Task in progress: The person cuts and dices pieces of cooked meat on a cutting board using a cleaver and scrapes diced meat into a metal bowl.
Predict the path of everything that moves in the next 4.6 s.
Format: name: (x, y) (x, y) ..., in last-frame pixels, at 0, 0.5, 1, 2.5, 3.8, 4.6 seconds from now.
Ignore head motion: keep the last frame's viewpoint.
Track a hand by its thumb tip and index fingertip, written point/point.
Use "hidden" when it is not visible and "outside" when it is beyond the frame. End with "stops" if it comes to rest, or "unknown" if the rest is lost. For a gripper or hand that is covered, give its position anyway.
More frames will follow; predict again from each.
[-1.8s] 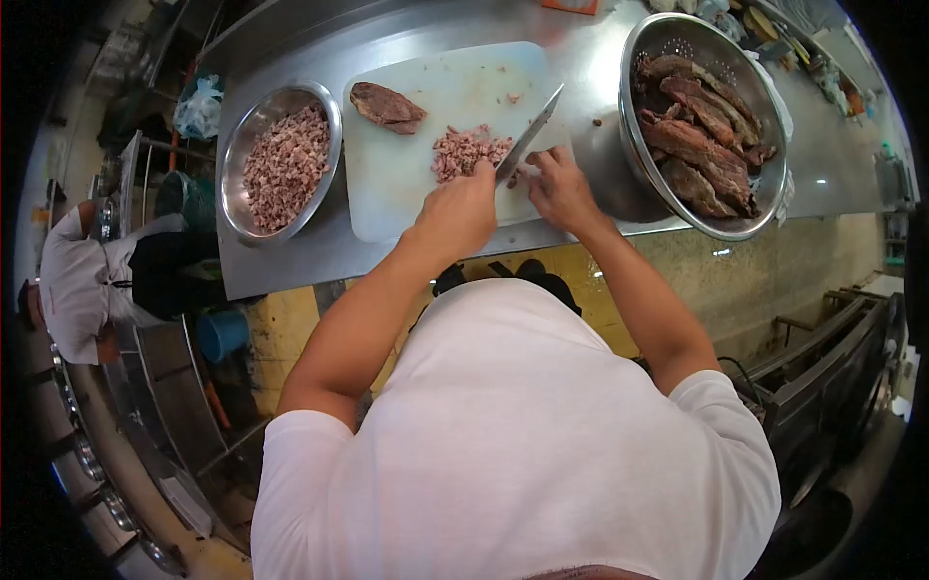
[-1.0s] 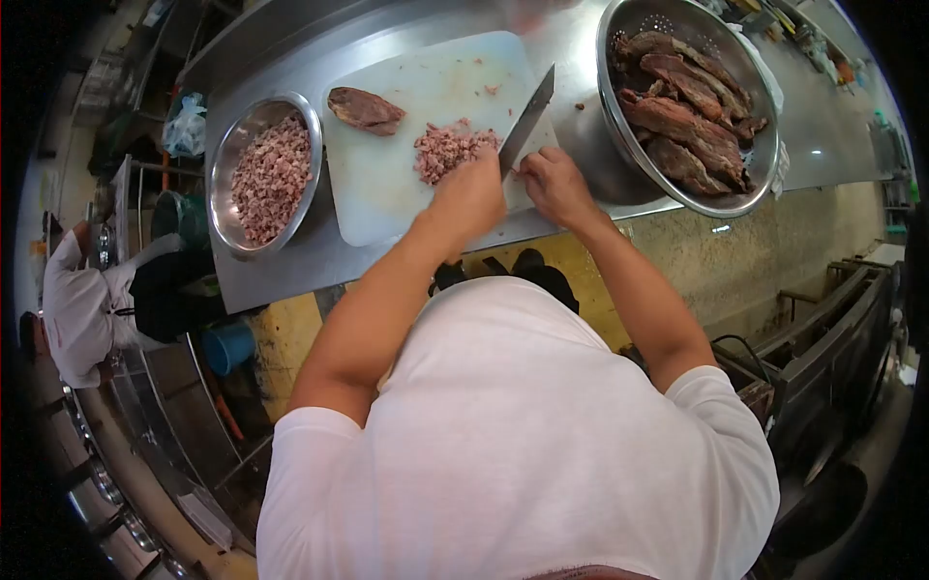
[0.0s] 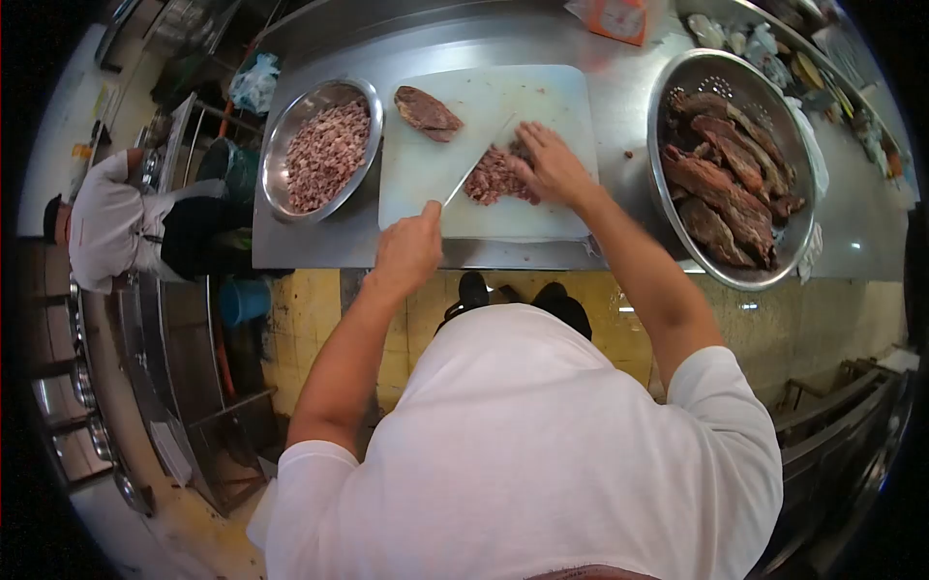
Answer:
steel cleaver with wooden handle: (470, 171) (476, 197) (328, 166) (440, 172) (463, 165) (452, 185)
piece of cooked meat: (427, 113) (427, 113) (427, 113) (484, 179) stops
pile of diced meat: (501, 174) (493, 163) (303, 131) hidden hidden hidden
left hand: (435, 225)/(428, 219) (480, 232)/(475, 235) (336, 195)/(335, 199) (404, 219)/(395, 217) (426, 205)/(416, 202) (415, 227)/(403, 222)
right hand: (514, 160)/(526, 123) (483, 175)/(502, 141) (315, 138)/(314, 114) (501, 181)/(496, 159) (505, 184)/(506, 160) (503, 182)/(503, 161)

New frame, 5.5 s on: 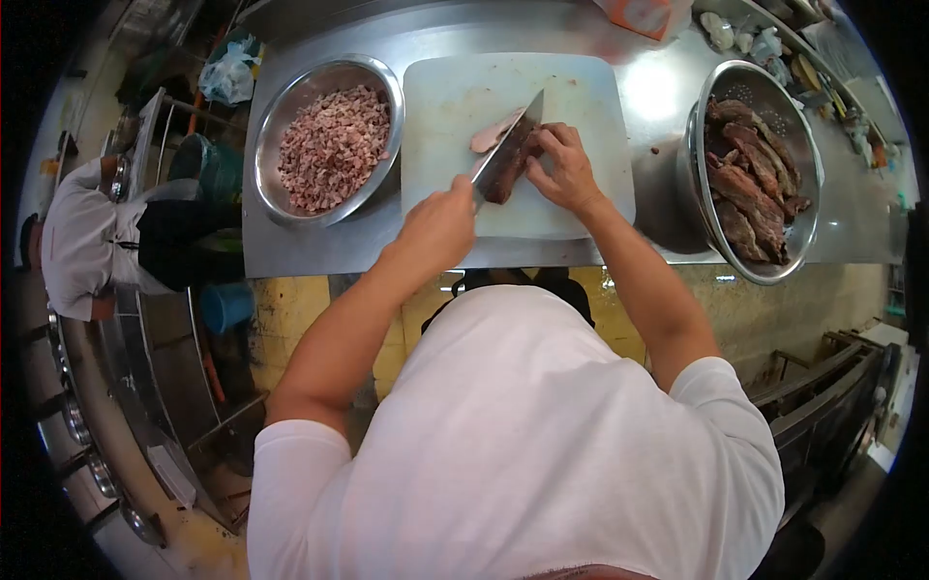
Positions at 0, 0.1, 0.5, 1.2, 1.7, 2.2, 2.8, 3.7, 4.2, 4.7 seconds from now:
steel cleaver with wooden handle: (504, 152) (505, 149) (511, 149) (498, 160) (509, 152) (480, 174) (492, 182) (491, 175) (548, 178) (561, 164)
piece of cooked meat: (511, 168) (511, 169) (512, 166) (514, 173) (514, 173) (517, 170) (553, 170) (560, 194) (552, 189) (554, 187)
left hand: (466, 206)/(454, 203) (466, 206)/(455, 202) (479, 199)/(469, 190) (456, 212)/(442, 209) (472, 212)/(463, 204) (446, 225)/(431, 221) (456, 229)/(442, 225) (463, 224)/(449, 229) (497, 232)/(487, 224) (500, 224)/(501, 211)
right hand: (531, 162)/(531, 144) (532, 160)/(533, 143) (534, 158)/(533, 138) (535, 163)/(535, 144) (532, 165)/(533, 149) (541, 174)/(534, 156) (569, 193)/(568, 188) (579, 191)/(570, 175) (572, 180)/(580, 162) (573, 187)/(579, 163)

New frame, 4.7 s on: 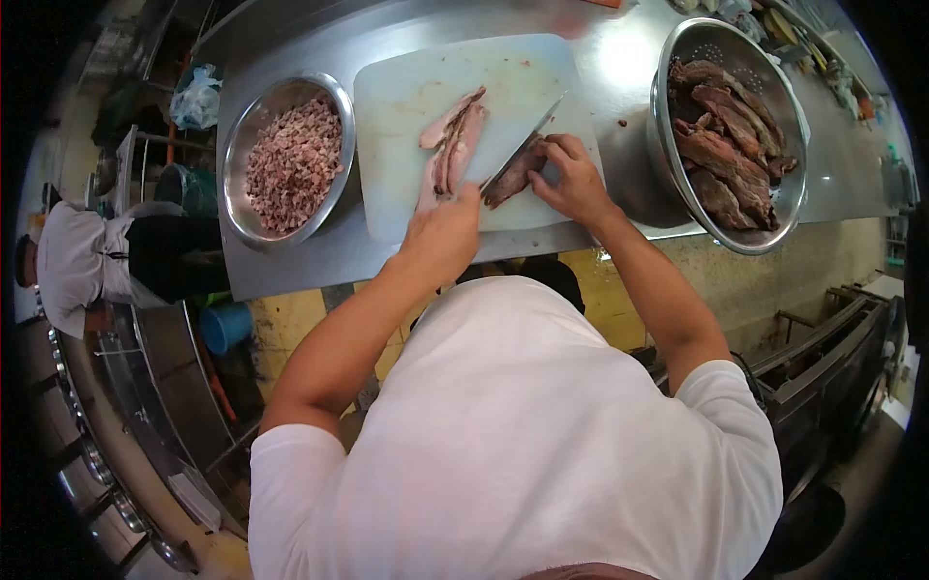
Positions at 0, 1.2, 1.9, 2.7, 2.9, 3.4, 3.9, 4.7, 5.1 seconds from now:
steel cleaver with wooden handle: (515, 152) (526, 158) (533, 161) (538, 157) (531, 150) (362, 159) (449, 157) (563, 148) (561, 168)
piece of cooked meat: (515, 175) (517, 176) (523, 171) (521, 161) (542, 157) (522, 160) stops
left hand: (458, 223)/(458, 209) (469, 232)/(470, 216) (470, 236)/(471, 217) (481, 226)/(479, 208) (493, 193)/(485, 183) (358, 217)/(360, 203) (428, 218)/(417, 220) (508, 209)/(509, 194) (499, 241)/(502, 223)
right hand: (536, 173)/(538, 147) (537, 174)/(540, 161) (544, 177)/(545, 165) (545, 172)/(546, 164) (545, 171)/(546, 164) (478, 151)/(461, 137) (553, 153)/(548, 142) (566, 174)/(567, 161) (570, 174)/(574, 163)

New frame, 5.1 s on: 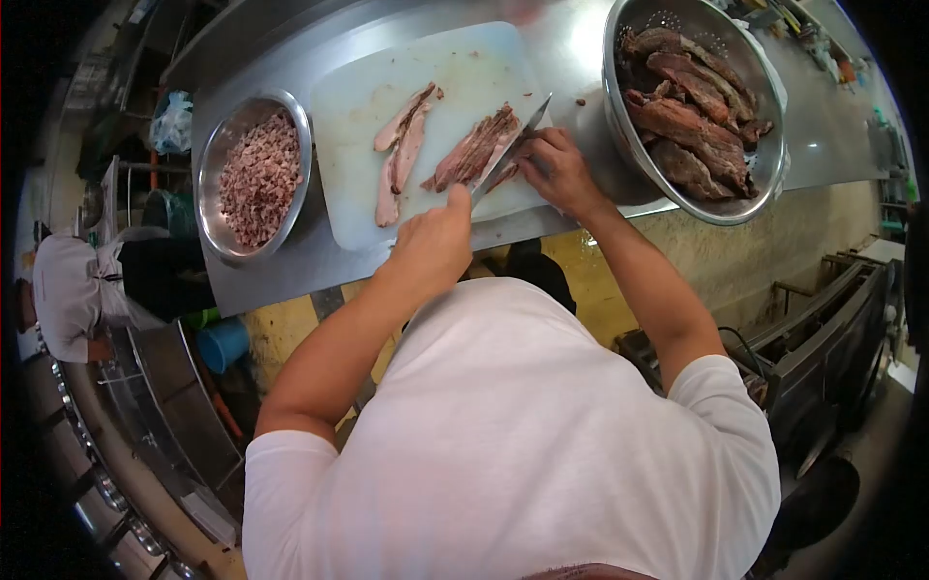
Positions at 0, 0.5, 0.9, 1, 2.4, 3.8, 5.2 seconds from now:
steel cleaver with wooden handle: (508, 154) (522, 145) (433, 147) (395, 152) (386, 153) (432, 135) (450, 117)
left hand: (452, 234)/(453, 216) (469, 224)/(468, 206) (410, 198)/(400, 193) (374, 201)/(363, 203) (385, 241)/(380, 226) (410, 220)/(406, 204) (426, 200)/(422, 186)
right hand: (524, 159)/(526, 148) (534, 161)/(536, 154) (512, 168)/(515, 101) (490, 176)/(482, 106) (438, 171)/(432, 135) (451, 149)/(447, 139) (464, 151)/(461, 141)

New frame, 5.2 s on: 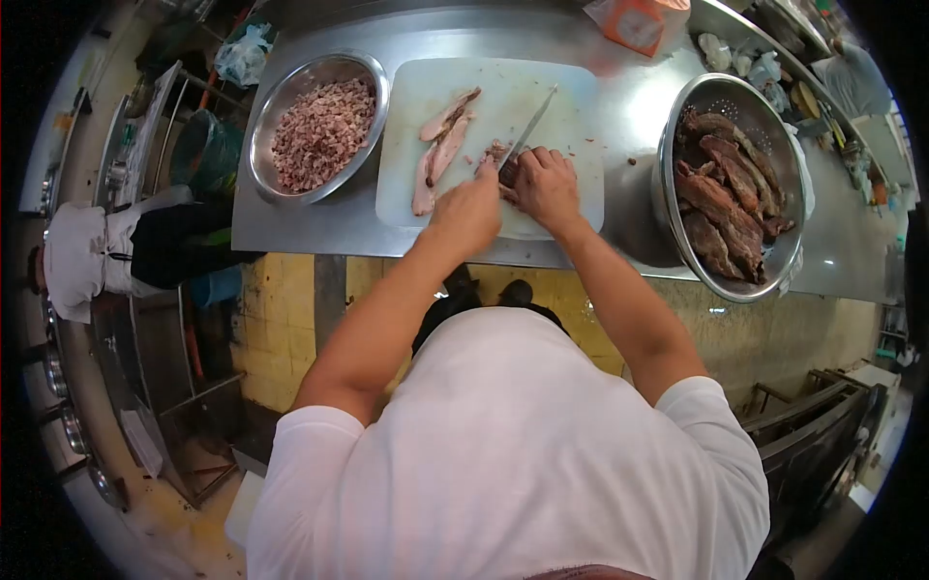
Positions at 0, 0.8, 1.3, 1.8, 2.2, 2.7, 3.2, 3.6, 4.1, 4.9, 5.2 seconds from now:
steel cleaver with wooden handle: (524, 136) (524, 151) (535, 142) (526, 154) (531, 152) (537, 158) (550, 162) (554, 155) (547, 170) (550, 185) (552, 183)
piece of cooked meat: (518, 173) (519, 174) (524, 183) (529, 189) (536, 191) (537, 188) (541, 192) (545, 189) (544, 193) (554, 201) (554, 200)
left hand: (479, 201)/(479, 189) (472, 216)/(473, 199) (484, 202)/(484, 182) (484, 218)/(481, 200) (475, 225)/(475, 210) (483, 224)/(483, 211) (496, 219)/(494, 204) (505, 208)/(503, 196) (491, 226)/(497, 205) (492, 247)/(491, 233) (493, 237)/(495, 221)
right hand: (522, 171)/(523, 161) (525, 175)/(528, 166) (527, 177)/(531, 168) (536, 177)/(538, 166) (542, 203)/(546, 175) (540, 207)/(537, 178) (541, 207)/(536, 183) (539, 206)/(538, 185) (538, 205)/(539, 187) (545, 209)/(545, 194) (545, 209)/(546, 193)

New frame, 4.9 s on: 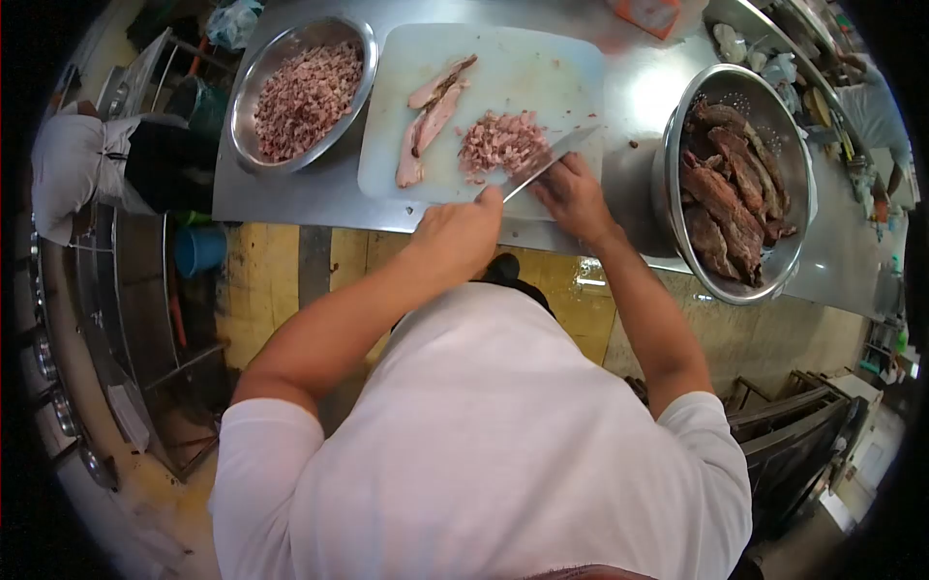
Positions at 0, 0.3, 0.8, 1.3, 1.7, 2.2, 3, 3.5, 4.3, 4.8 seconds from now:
steel cleaver with wooden handle: (544, 164) (546, 162) (559, 139) (566, 148) (565, 149) (554, 166) (566, 166) (582, 159) (550, 161) (567, 172)
left hand: (477, 226)/(478, 210) (478, 216)/(482, 199) (497, 184)/(501, 167) (497, 191)/(504, 175) (493, 198)/(501, 176) (479, 225)/(488, 203) (490, 219)/(497, 203) (508, 203)/(513, 188) (494, 199)/(487, 185) (490, 221)/(498, 204)
right hand: (537, 188)/(538, 172) (538, 187)/(539, 171) (537, 190)/(538, 172) (545, 193)/(546, 176) (546, 191)/(548, 176) (546, 194)/(548, 179) (556, 198)/(562, 185) (557, 194)/(560, 184) (550, 185)/(557, 173) (560, 191)/(564, 181)

